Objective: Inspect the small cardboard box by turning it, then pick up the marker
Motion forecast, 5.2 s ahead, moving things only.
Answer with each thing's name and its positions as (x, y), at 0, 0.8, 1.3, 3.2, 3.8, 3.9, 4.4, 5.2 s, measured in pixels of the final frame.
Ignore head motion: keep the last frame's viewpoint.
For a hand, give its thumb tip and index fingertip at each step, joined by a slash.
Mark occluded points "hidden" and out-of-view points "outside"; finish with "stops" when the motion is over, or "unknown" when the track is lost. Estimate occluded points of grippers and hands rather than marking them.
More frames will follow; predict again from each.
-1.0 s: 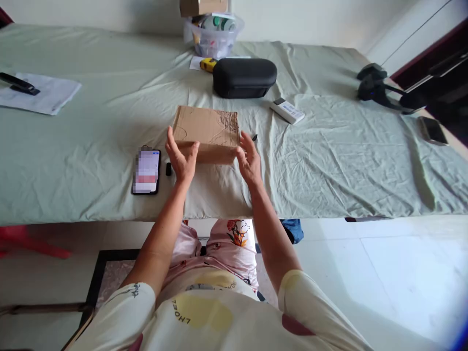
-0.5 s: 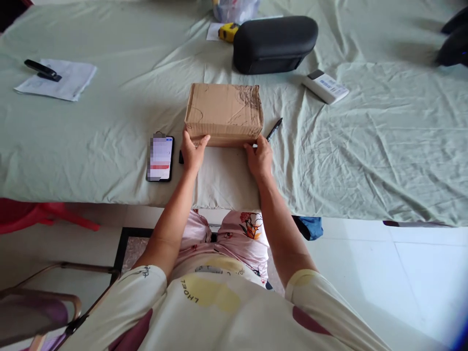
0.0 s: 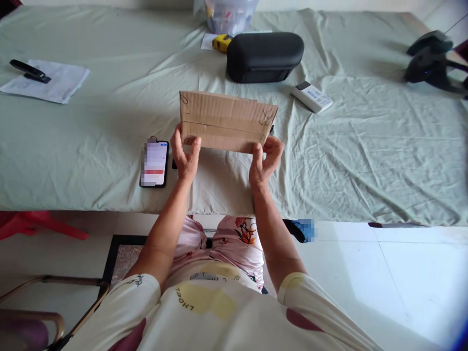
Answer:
small cardboard box: (227, 122) (228, 123) (229, 121) (230, 118) (219, 109) (216, 103) (231, 104) (229, 106)
left hand: (196, 137)/(177, 122) (211, 141)/(175, 124) (186, 140)/(180, 126) (201, 138)/(190, 126) (189, 134)/(189, 114) (196, 126)/(197, 107) (263, 105)/(229, 107) (193, 121)/(192, 105)

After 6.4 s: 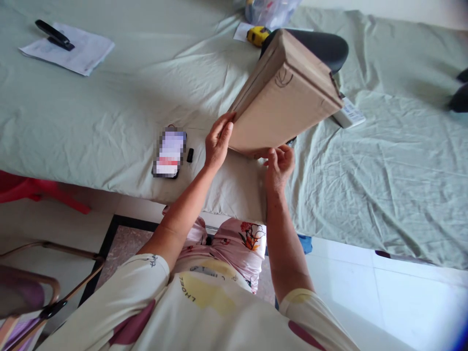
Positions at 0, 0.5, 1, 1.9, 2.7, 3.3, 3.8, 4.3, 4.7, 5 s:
small cardboard box: (282, 98) (274, 95) (278, 93) (283, 103) (274, 114) (277, 110) (255, 125) (248, 127) (260, 125) (256, 124)
left hand: (230, 125)/(234, 115) (232, 128)/(233, 112) (253, 144)/(233, 112) (240, 137)/(228, 112) (236, 129)/(226, 118) (242, 137)/(226, 108) (207, 116)/(208, 128) (209, 118)/(208, 126) (232, 123)/(210, 107) (238, 127)/(206, 113)
right hand: (272, 148)/(273, 147) (271, 149)/(278, 136) (261, 150)/(278, 138) (279, 149)/(321, 129) (300, 146)/(300, 149) (302, 146)/(294, 153) (289, 145)/(278, 151) (294, 146)/(272, 151) (284, 142)/(305, 126) (263, 135)/(287, 128)

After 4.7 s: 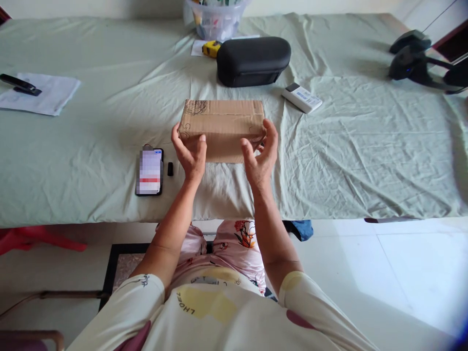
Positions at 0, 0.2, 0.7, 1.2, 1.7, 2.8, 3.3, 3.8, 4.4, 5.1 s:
small cardboard box: (222, 129) (220, 129) (211, 129) (219, 115) (222, 119) (214, 111) (214, 109) (221, 114) (223, 122) (222, 123)
left hand: (197, 132)/(175, 122) (204, 134)/(173, 127) (198, 134)/(187, 117) (210, 142)/(210, 124) (213, 143)/(207, 123) (174, 128)/(178, 124) (209, 133)/(175, 129) (204, 133)/(183, 119) (187, 126)/(197, 119) (188, 129)/(190, 123)
right hand: (246, 140)/(262, 122) (227, 137)/(248, 127) (226, 153)/(226, 143) (219, 136)/(232, 123) (253, 128)/(246, 127) (231, 144)/(227, 131) (218, 147)/(218, 133) (224, 145)/(230, 127) (264, 125)/(259, 132) (263, 129)/(254, 126)

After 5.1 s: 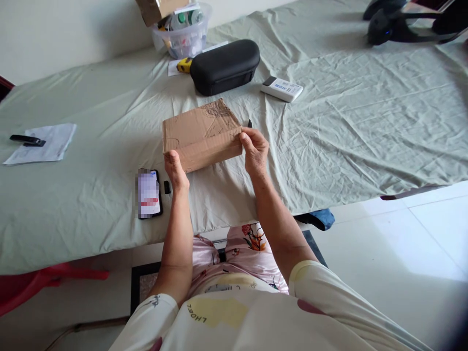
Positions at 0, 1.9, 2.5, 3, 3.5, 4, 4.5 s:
small cardboard box: (203, 136) (200, 123) (195, 128) (206, 127) (210, 126) (204, 134) (197, 130)
left hand: (171, 150)/(174, 142) (196, 152)/(175, 137) (187, 152)/(174, 135) (206, 156)/(195, 137) (206, 156)/(195, 139) (177, 151)/(181, 145) (163, 152)/(175, 138)
right hand: (242, 133)/(236, 131) (215, 158)/(217, 149) (198, 172)/(196, 173) (220, 149)/(241, 123) (238, 141)/(243, 127) (228, 148)/(228, 134) (219, 151)/(220, 140)

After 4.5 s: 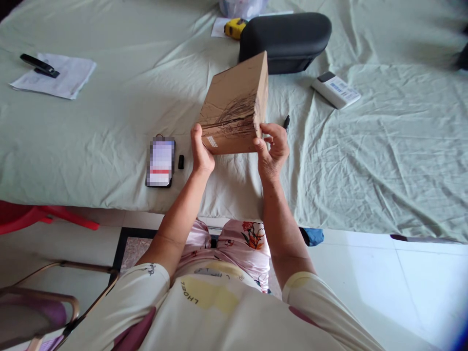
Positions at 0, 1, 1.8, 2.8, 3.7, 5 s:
small cardboard box: (235, 107) (243, 99) (235, 98) (256, 97) (251, 106) (245, 99)
left hand: (191, 122)/(205, 111) (202, 126)/(228, 120) (201, 125)/(214, 118) (228, 132)/(209, 116) (197, 120)/(202, 115) (182, 125)/(201, 116)
right hand: (254, 139)/(257, 127) (243, 148)/(265, 114) (241, 148)/(248, 122) (247, 142)/(251, 125) (296, 131)/(289, 128) unknown

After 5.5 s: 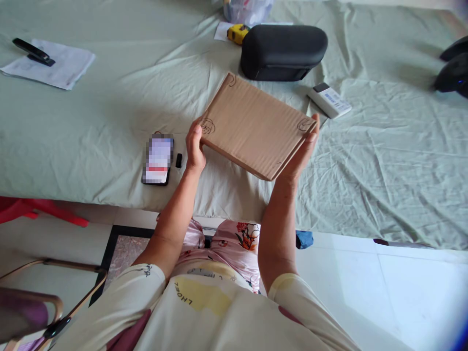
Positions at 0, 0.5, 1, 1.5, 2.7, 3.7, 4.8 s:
small cardboard box: (256, 127) (251, 123) (242, 112) (244, 115) (249, 113) (246, 112) (241, 112)
left hand: (192, 127)/(207, 117) (201, 120)/(194, 111) (219, 130)/(211, 112) (214, 135)/(219, 115) (227, 137)/(229, 117) (227, 141)/(227, 116) (232, 143)/(228, 118)
right hand: (311, 131)/(299, 115) (310, 136)/(291, 130) (278, 142)/(275, 134) (272, 142)/(273, 129) (266, 137)/(264, 128) (269, 137)/(265, 122) (276, 147)/(278, 138)

